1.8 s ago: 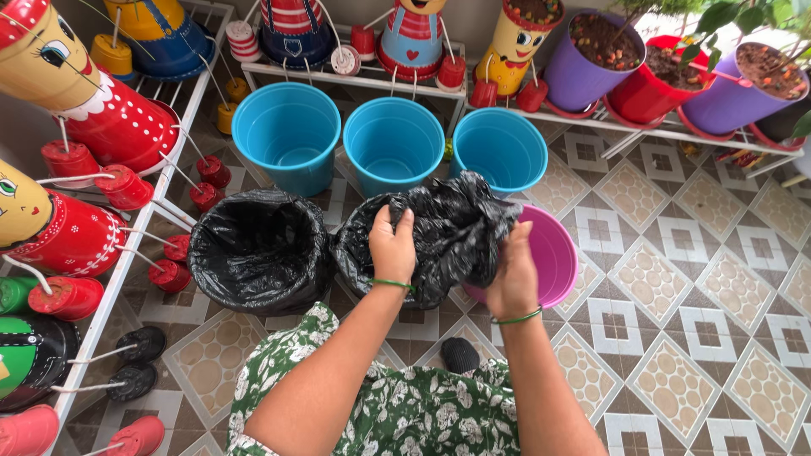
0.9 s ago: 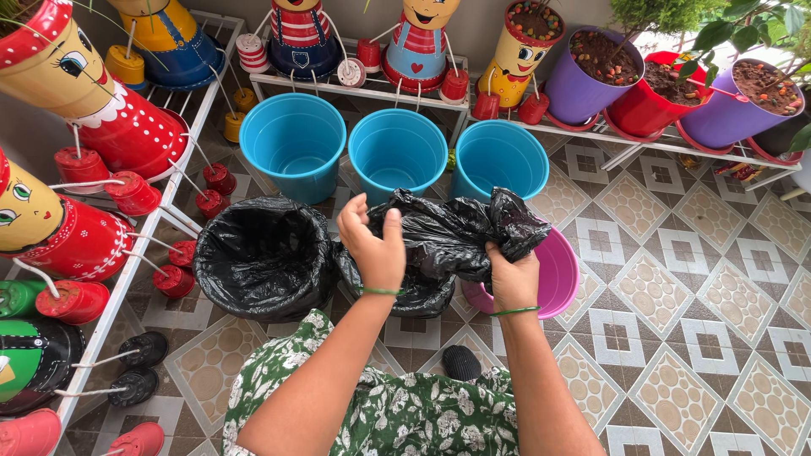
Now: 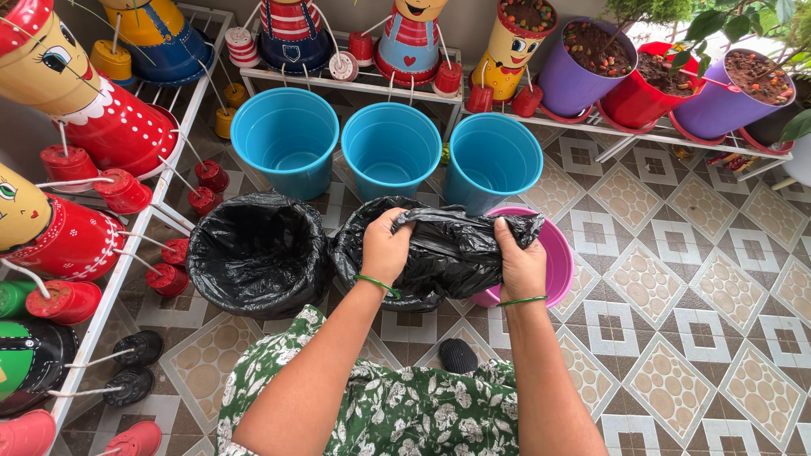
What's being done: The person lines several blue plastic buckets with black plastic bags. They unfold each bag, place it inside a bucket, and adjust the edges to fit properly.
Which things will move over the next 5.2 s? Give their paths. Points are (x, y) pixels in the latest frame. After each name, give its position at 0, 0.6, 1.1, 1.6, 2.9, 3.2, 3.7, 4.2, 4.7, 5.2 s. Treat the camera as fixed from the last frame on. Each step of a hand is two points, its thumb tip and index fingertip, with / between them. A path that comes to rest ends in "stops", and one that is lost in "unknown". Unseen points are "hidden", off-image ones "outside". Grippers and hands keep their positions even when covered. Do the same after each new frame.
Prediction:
black plastic bag: (454, 251) (452, 238) (444, 273) (452, 242) (442, 260) (441, 256) (428, 255) (420, 252) (434, 236) (436, 257)
left hand: (413, 220)/(417, 218) (408, 226)/(413, 212) (425, 229)/(422, 206) (438, 236)/(436, 227) (423, 223)/(424, 217) (409, 214)/(413, 209) (414, 216)/(420, 208) (379, 207)/(385, 199) (451, 240)/(434, 211) (432, 220)/(434, 216)
right hand: (501, 222)/(500, 220) (486, 226)/(534, 199) (455, 240)/(464, 229) (475, 229)/(473, 223) (477, 231)/(477, 227) (502, 224)/(489, 228) (479, 226)/(487, 200) (497, 222)/(495, 224) (494, 223)/(493, 224) (448, 256)/(454, 238)

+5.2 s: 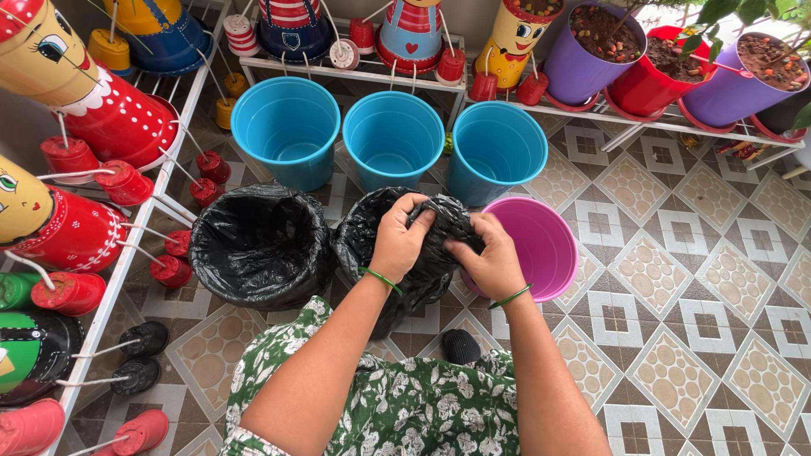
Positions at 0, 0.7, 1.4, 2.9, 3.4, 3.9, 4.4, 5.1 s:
black plastic bag: (437, 247) (444, 256) (457, 258) (461, 246) (425, 249) (436, 249) (467, 227) (435, 221)
left hand: (433, 210)/(435, 206) (414, 197)/(395, 174) (441, 230)/(439, 210) (450, 257)/(455, 202) (423, 212)/(429, 192) (379, 203)/(382, 181) (432, 227)/(434, 221) (418, 216)/(421, 196)
right hand: (449, 246)/(456, 228) (493, 214)/(488, 225) (466, 233)/(472, 198) (504, 212)/(488, 198) (450, 247)/(468, 206) (519, 217)/(518, 208) (507, 221)/(506, 204) (463, 256)/(469, 220)

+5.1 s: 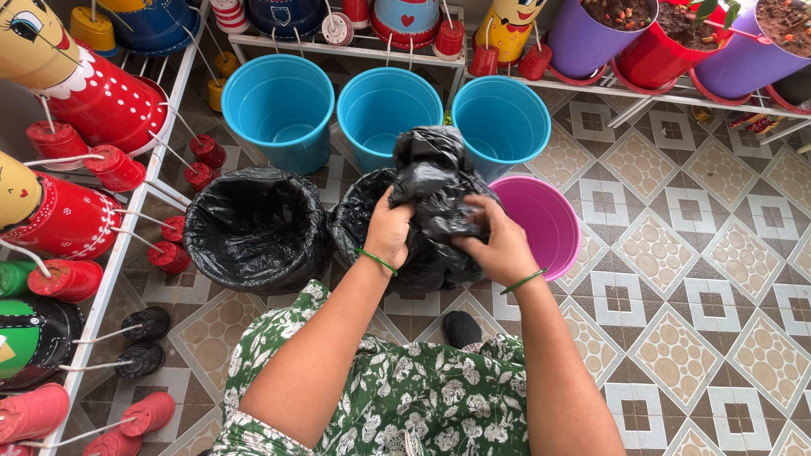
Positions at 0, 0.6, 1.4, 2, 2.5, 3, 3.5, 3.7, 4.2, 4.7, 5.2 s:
black plastic bag: (435, 205) (433, 213) (434, 220) (447, 215) (450, 232) (470, 246) (458, 254) (467, 239) (501, 214) (499, 219) (491, 224)
left hand: (418, 201)/(420, 179) (384, 186)/(392, 176) (394, 179)/(410, 173) (438, 201)/(431, 182) (470, 230)/(471, 217) (423, 189)/(416, 200) (471, 228)/(479, 219) (411, 183)/(417, 186) (379, 175)/(405, 178) (382, 173)/(379, 168) (392, 185)/(387, 160)
right hand: (464, 242)/(470, 204) (492, 210)/(515, 198) (500, 219)/(517, 202) (495, 234)/(499, 220) (471, 257)/(510, 193) (522, 225)/(527, 211) (482, 238)/(480, 219) (501, 222)/(498, 215) (576, 219)/(568, 198) (590, 224)/(602, 204) (731, 263)/(709, 236)

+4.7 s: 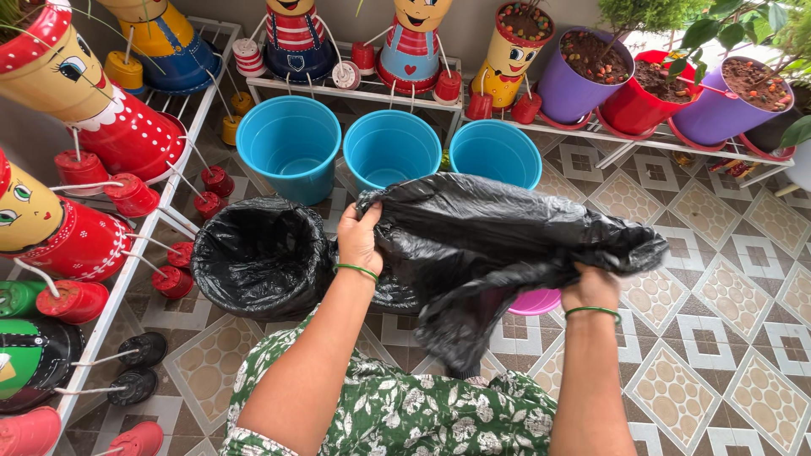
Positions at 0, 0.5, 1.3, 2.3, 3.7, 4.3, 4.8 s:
black plastic bag: (488, 247) (479, 250) (454, 260) (483, 247) (450, 257) (458, 247) (477, 230)
left hand: (379, 202)/(376, 197) (387, 213)/(383, 190) (448, 236)/(446, 234) (455, 273)/(450, 225) (408, 217)/(377, 214) (355, 199)/(373, 196) (414, 237)/(414, 232)
right hand: (575, 253)/(585, 234) (703, 290)/(681, 264) (480, 244)/(485, 243) (528, 234)/(525, 238) (498, 228)/(502, 224) (561, 229)/(555, 232) (591, 236)/(582, 227)

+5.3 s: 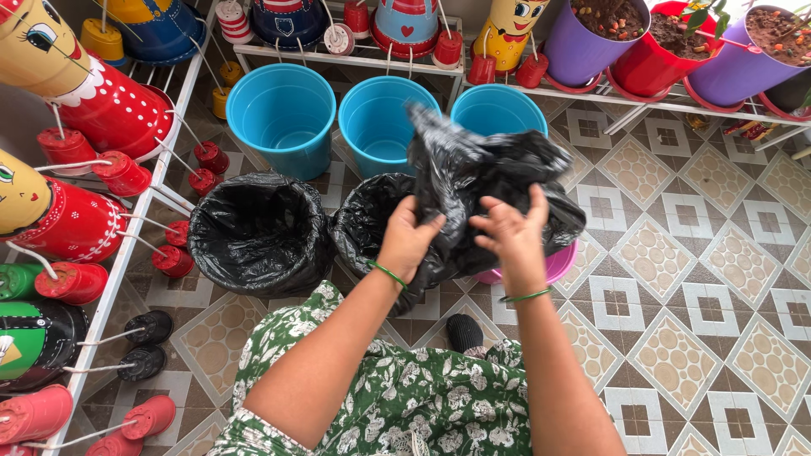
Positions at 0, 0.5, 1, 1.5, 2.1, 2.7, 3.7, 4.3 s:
black plastic bag: (482, 190) (472, 226) (494, 262) (515, 269) (520, 225) (540, 208) (528, 227) (528, 220)
left hand: (443, 218)/(439, 202) (449, 225)/(441, 217) (438, 208)/(439, 204) (474, 235)/(461, 185) (423, 157)/(424, 147) (465, 144)/(452, 113) (469, 181)/(492, 155) (456, 186)/(480, 149)
right hand: (500, 208)/(532, 190) (520, 212)/(517, 208) (555, 225)/(543, 207) (576, 269)/(582, 250) (620, 206)/(617, 192) (631, 215)/(632, 204) (595, 227)/(595, 226) (595, 229)/(589, 227)

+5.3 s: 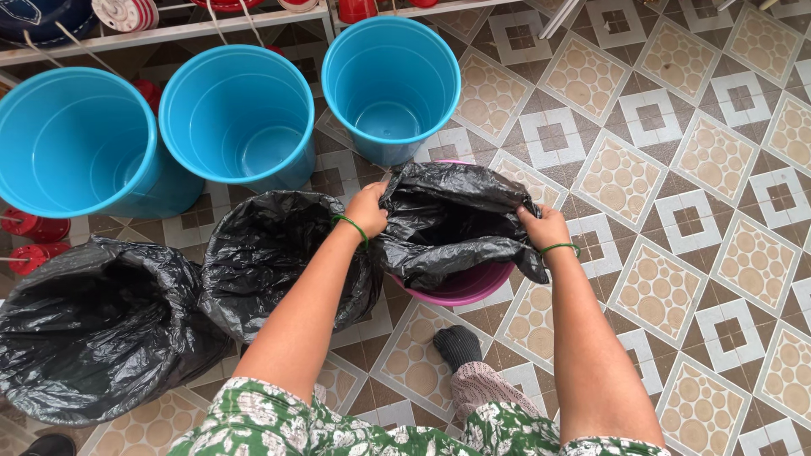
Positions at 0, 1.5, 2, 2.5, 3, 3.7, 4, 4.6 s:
black plastic bag: (456, 225) (443, 236) (440, 252) (448, 254) (457, 239) (452, 246) (448, 251) (446, 251)
left hand: (385, 213)/(387, 181) (394, 226)/(410, 176) (412, 213)/(407, 201) (401, 205)/(393, 201) (404, 233)/(402, 184) (415, 260)/(392, 203) (403, 270)/(393, 214) (411, 295)/(398, 249)
right hand: (519, 210)/(520, 215) (476, 226)/(485, 192) (474, 226)/(485, 194) (495, 226)/(504, 226) (506, 220)/(509, 223) (498, 263)/(520, 230) (499, 265)/(501, 245) (511, 254)/(505, 247)

